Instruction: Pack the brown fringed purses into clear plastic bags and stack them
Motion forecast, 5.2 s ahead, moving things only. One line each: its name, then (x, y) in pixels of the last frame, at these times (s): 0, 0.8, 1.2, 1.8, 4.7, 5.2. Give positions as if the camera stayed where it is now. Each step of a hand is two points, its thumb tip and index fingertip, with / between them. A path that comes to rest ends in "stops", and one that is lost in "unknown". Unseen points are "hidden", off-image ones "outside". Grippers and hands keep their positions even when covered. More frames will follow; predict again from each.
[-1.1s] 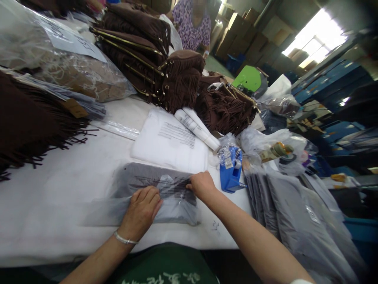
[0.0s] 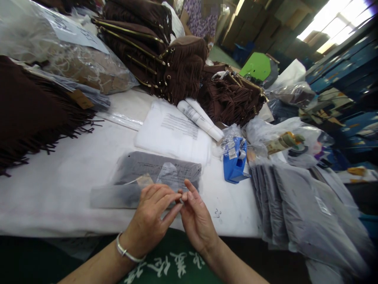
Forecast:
brown fringed purse: (32, 106) (32, 106) (32, 106) (32, 106) (32, 106) outside
piece of clear tape: (181, 198) (160, 204) (161, 204) hidden hidden hidden
left hand: (178, 206)/(182, 201) (154, 209)/(150, 215) (152, 212)/(158, 209) (115, 186)/(113, 189) (152, 168)/(148, 175) outside
right hand: (190, 196)/(188, 184) (187, 201)/(179, 201) (169, 200)/(166, 203) (126, 192)/(133, 189) unknown

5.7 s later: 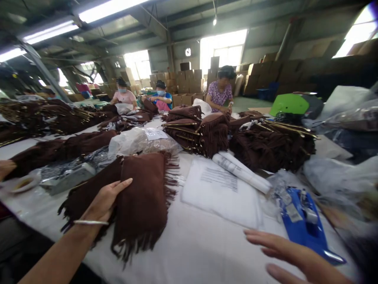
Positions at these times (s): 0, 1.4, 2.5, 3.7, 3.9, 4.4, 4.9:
brown fringed purse: (142, 197) (205, 242) (201, 247) (203, 245) (205, 246) (212, 250) (211, 245)
left hand: (135, 183)/(137, 183) (153, 268)/(149, 264) (169, 259)/(171, 265) (143, 230)/(144, 226) outside/(154, 283) outside (169, 280)/(177, 277)
right hand: (259, 264)/(245, 237) (216, 264)/(198, 245) outside/(170, 256) (168, 265)/(171, 276) outside (192, 273)/(185, 249) (195, 268)/(183, 248)

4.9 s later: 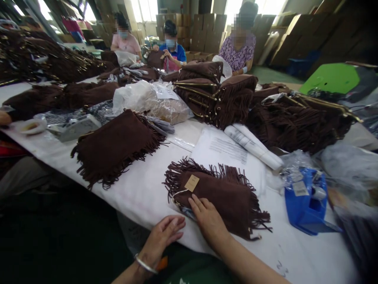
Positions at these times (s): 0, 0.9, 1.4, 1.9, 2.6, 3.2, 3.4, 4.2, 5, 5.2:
brown fringed purse: (216, 201) (217, 203) (218, 201) (228, 212) (216, 213) (218, 200) (218, 198) (218, 207) (212, 209) (215, 205)
left hand: (178, 220)/(184, 219) (206, 214)/(214, 199) (224, 222)/(250, 220) (228, 232)/(256, 235) (173, 182)/(177, 186) (204, 162)/(210, 170) (208, 173)/(213, 172) (194, 209)/(210, 204) (214, 170)/(217, 167) (218, 169)/(218, 174)
right hand: (199, 215)/(189, 200) (202, 248)/(198, 223) (260, 256)/(246, 245) (300, 221)/(275, 199) (282, 211)/(265, 213) (247, 171)/(232, 182) (247, 178)/(233, 183) (226, 170)/(223, 187) (208, 221)/(202, 202) (217, 218)/(209, 205)

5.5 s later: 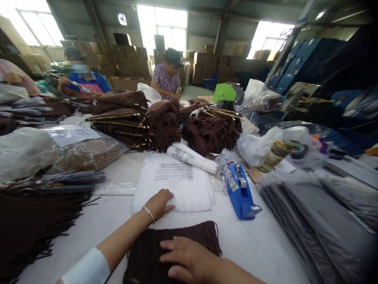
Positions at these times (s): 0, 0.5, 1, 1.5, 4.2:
brown fringed purse: (171, 252) (176, 242) hidden hidden (168, 272)
clear plastic bag with printed text: (174, 183) (173, 188) (174, 180) (179, 191) (169, 260)
left hand: (173, 204)/(173, 200) (175, 190)/(176, 192) (179, 194)/(179, 195) (174, 180)/(178, 177) outside/(79, 267)
right hand: (172, 276)/(161, 261) (183, 199)/(181, 195) (183, 187)/(185, 196) (182, 205)/(182, 211) (249, 243)/(235, 214)

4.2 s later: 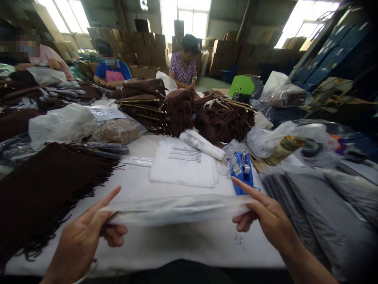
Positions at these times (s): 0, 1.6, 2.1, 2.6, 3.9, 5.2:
brown fringed purse: (177, 213) (196, 184) (196, 184) (180, 199) (180, 209) (173, 205)
clear plastic bag with printed text: (177, 209) (197, 185) (197, 185) (180, 203) (180, 217) (175, 208)
right hand: (241, 195)/(234, 181) (250, 150)/(251, 150) (253, 177)/(249, 176) unknown

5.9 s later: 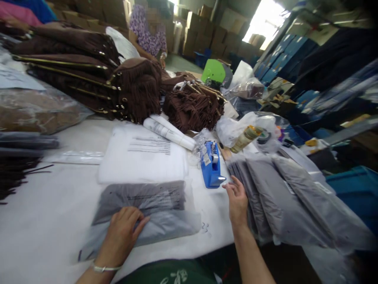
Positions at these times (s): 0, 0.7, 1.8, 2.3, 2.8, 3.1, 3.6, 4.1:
brown fringed purse: (139, 215) (141, 218) (138, 218) (143, 217) (148, 208) (152, 221) (150, 218) (121, 233)
clear plastic bag with printed text: (142, 219) (142, 220) (138, 221) (147, 219) (151, 207) (154, 220) (152, 217) (125, 235)
left hand: (148, 221)/(142, 222) (145, 221)/(143, 224) (93, 233)/(93, 236) (87, 235)/(88, 242) (68, 198)/(89, 183) (117, 215)/(125, 195) (115, 216)/(119, 196) (59, 232)/(102, 218)
right hand: (229, 182)/(233, 174) (166, 209)/(157, 188) unknown

